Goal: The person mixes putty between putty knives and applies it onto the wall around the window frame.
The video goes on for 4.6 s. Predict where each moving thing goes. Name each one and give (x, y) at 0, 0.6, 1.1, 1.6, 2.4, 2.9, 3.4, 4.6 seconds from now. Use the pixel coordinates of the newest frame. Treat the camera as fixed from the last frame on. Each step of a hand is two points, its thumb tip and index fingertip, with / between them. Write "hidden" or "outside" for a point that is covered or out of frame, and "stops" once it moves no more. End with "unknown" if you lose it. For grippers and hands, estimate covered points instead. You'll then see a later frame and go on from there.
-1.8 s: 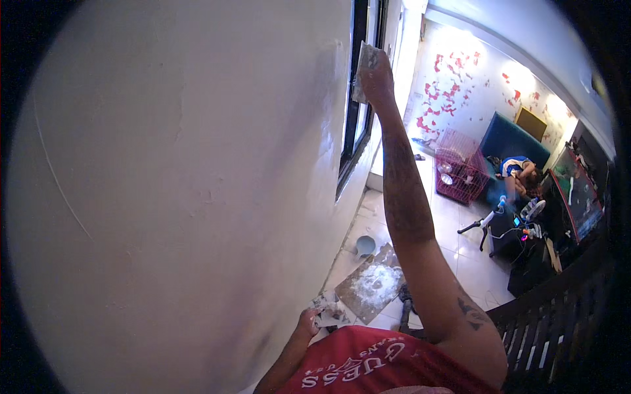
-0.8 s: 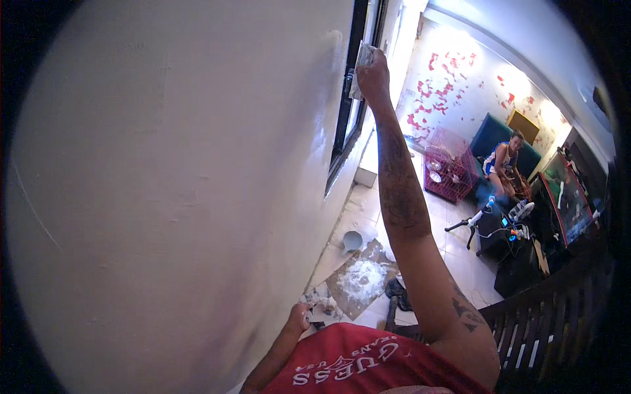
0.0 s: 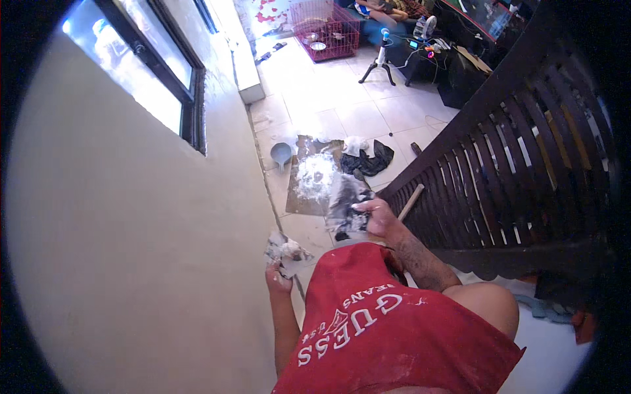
wide dark metal putty knife: (347, 205) (356, 183) (316, 189) (317, 181) (326, 173) (331, 169) (322, 163) (331, 162)
smaller putty-covered putty knife: (286, 252) (314, 206) (301, 195) (290, 208) (292, 223) (288, 223) (293, 194) (314, 239)
left hand: (287, 261)/(284, 250) (332, 208)/(321, 199) (321, 199)/(303, 191) (285, 208)/(273, 203) (306, 229)/(293, 223) (298, 231)/(296, 228) (301, 200)/(296, 196) (318, 243)/(312, 239)
right hand: (356, 207)/(344, 186) (376, 187)/(362, 166) (348, 180)/(323, 185) (328, 163)/(303, 162) (338, 167)/(323, 164) (338, 162)/(323, 152) (343, 160)/(324, 163) (338, 145)/(317, 149)

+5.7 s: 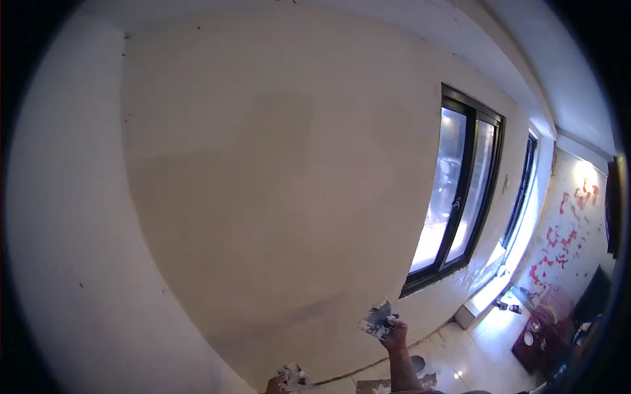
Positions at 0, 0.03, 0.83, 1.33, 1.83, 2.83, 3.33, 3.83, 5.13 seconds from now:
wide dark metal putty knife: (379, 320) (378, 319) (432, 322) (452, 287) (484, 223) (432, 367) (404, 356) (426, 188) (468, 161)
smaller putty-covered putty knife: (292, 376) (291, 376) hidden hidden hidden (286, 388) (308, 377) (309, 379) (298, 380)
left hand: (292, 370)/(295, 368) (289, 371)/(292, 369) (286, 364)/(290, 364) (288, 357)/(292, 357) (293, 360)/(296, 360) (280, 393)/(285, 391) (301, 375)/(310, 373) (298, 392)/(302, 387) (292, 385)/(297, 379)
right hand: (394, 320)/(385, 305) (391, 320)/(383, 306) (438, 326)/(439, 311) (456, 289)/(464, 276) (486, 230)/(494, 212) (440, 370)/(441, 360) (411, 360)/(414, 351) (425, 192)/(430, 176) (466, 165)/(469, 148)

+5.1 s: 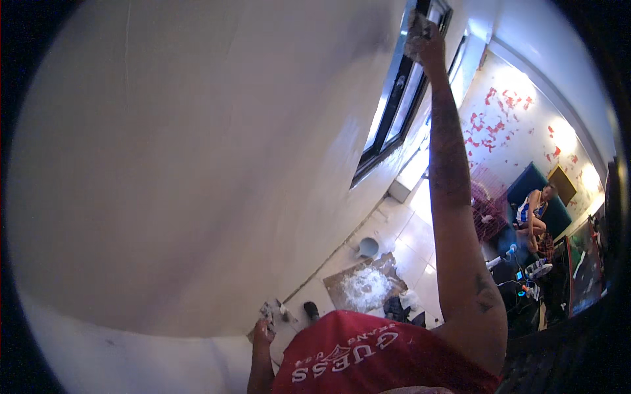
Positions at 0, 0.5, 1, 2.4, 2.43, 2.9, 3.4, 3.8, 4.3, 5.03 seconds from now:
wide dark metal putty knife: (418, 34) (385, 207) (382, 281) (365, 272) (366, 271) (385, 272) (390, 243) (409, 258) (413, 251) (390, 255)
smaller putty-covered putty knife: (275, 313) (269, 314) (299, 311) (301, 303) (300, 302) (326, 303) (344, 296) (366, 277) (365, 277) (352, 278)
left hand: (274, 322)/(274, 313) (266, 324)/(263, 318) (295, 328)/(293, 321) (294, 309)/(297, 299) (296, 311)/(298, 300) (328, 316)/(331, 303) (349, 305)/(343, 292) (362, 277)/(362, 267) (361, 282)/(362, 275) (347, 281)/(348, 271)
right hand: (416, 38)/(420, 22) (391, 206)/(397, 194) (378, 291)/(381, 281) (373, 288)/(367, 273) (374, 287)/(368, 271) (391, 283)/(388, 273) (397, 255)/(393, 245) (412, 267)/(410, 256) (415, 258)/(413, 250) (394, 260)/(390, 253)

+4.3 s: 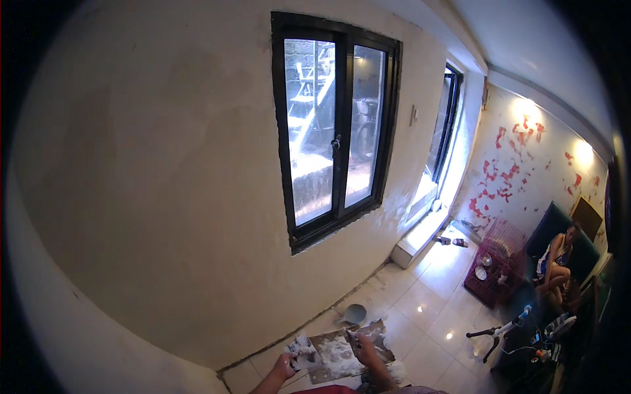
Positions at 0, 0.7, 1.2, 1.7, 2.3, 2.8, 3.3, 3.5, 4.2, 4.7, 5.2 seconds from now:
wide dark metal putty knife: (353, 339) (322, 336) (289, 342) (289, 340) (285, 348) (232, 335) (138, 329) (107, 321) (136, 305) (165, 288) (137, 291)
smaller putty-covered putty knife: (303, 352) (282, 348) (253, 350) (251, 350) (253, 352) (245, 356) (238, 352) (236, 350) hidden hidden hidden
left hand: (295, 354)/(301, 349) (275, 348)/(282, 341) (245, 347)/(252, 340) (243, 347)/(253, 340) (247, 356)/(251, 349) (242, 356)/(248, 352) (265, 382)/(258, 376) (238, 374)/(234, 363) (234, 362)/(246, 361) (214, 370)/(225, 370) (212, 385)/(222, 382)
right hand: (353, 346)/(353, 337) (326, 343)/(323, 335) (294, 350)/(290, 339) (296, 350)/(292, 339) (287, 358)/(285, 345) (237, 342)/(235, 319) (131, 318)/(119, 290) (180, 332)/(176, 316) (175, 358)/(169, 344) (134, 347)/(118, 329) (126, 348)/(106, 330)

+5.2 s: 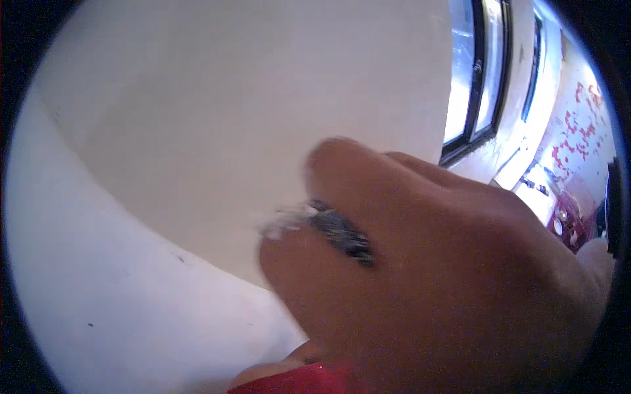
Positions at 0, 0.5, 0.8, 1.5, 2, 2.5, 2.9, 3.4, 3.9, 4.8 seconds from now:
wide dark metal putty knife: (330, 229) (380, 221) (397, 231) (456, 300) (533, 294) (533, 327) (551, 254) (527, 188) (511, 142) (519, 179)
smaller putty-covered putty knife: hidden hidden (360, 302) (382, 296) (387, 291) (472, 234) (567, 174) (486, 183) (480, 187) (476, 219)
left hand: (332, 331)/(341, 326) (353, 301)/(365, 296) (354, 303)/(361, 294) (380, 293)/(386, 290) (382, 288)/(385, 289) (490, 238)/(492, 241) (560, 172)/(563, 177) (489, 191)/(488, 186) (485, 192)/(480, 192) (478, 223)/(475, 220)
right hand: (313, 328)/(273, 313) (309, 310)/(242, 291) (418, 251)/(390, 224) (461, 306)/(461, 286) (540, 295)/(538, 283) (539, 322)/(539, 321) (559, 252)/(558, 248) (532, 189)/(528, 185) (516, 140)/(510, 137) (525, 177)/(518, 172)

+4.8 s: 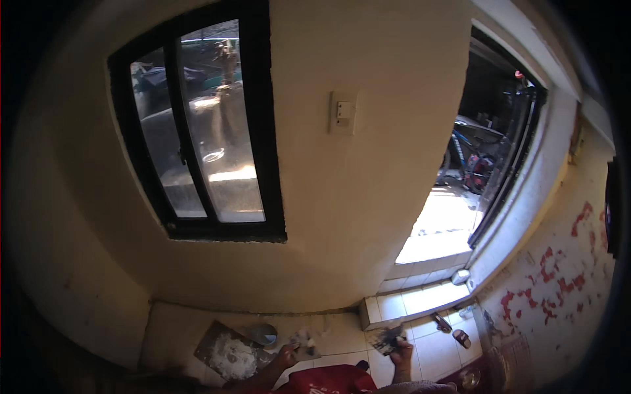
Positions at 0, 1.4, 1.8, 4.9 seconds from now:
wide dark metal putty knife: (388, 340) (267, 328) (260, 311) (139, 279)
smaller putty-covered putty knife: (304, 345) (241, 387) (234, 389) (131, 268)
left hand: (301, 350)/(302, 345) (251, 392)/(245, 386) outside (127, 271)/(131, 268)
right hand: (400, 343)/(397, 330) (282, 327)/(272, 320) (267, 309)/(257, 308) (133, 282)/(146, 275)

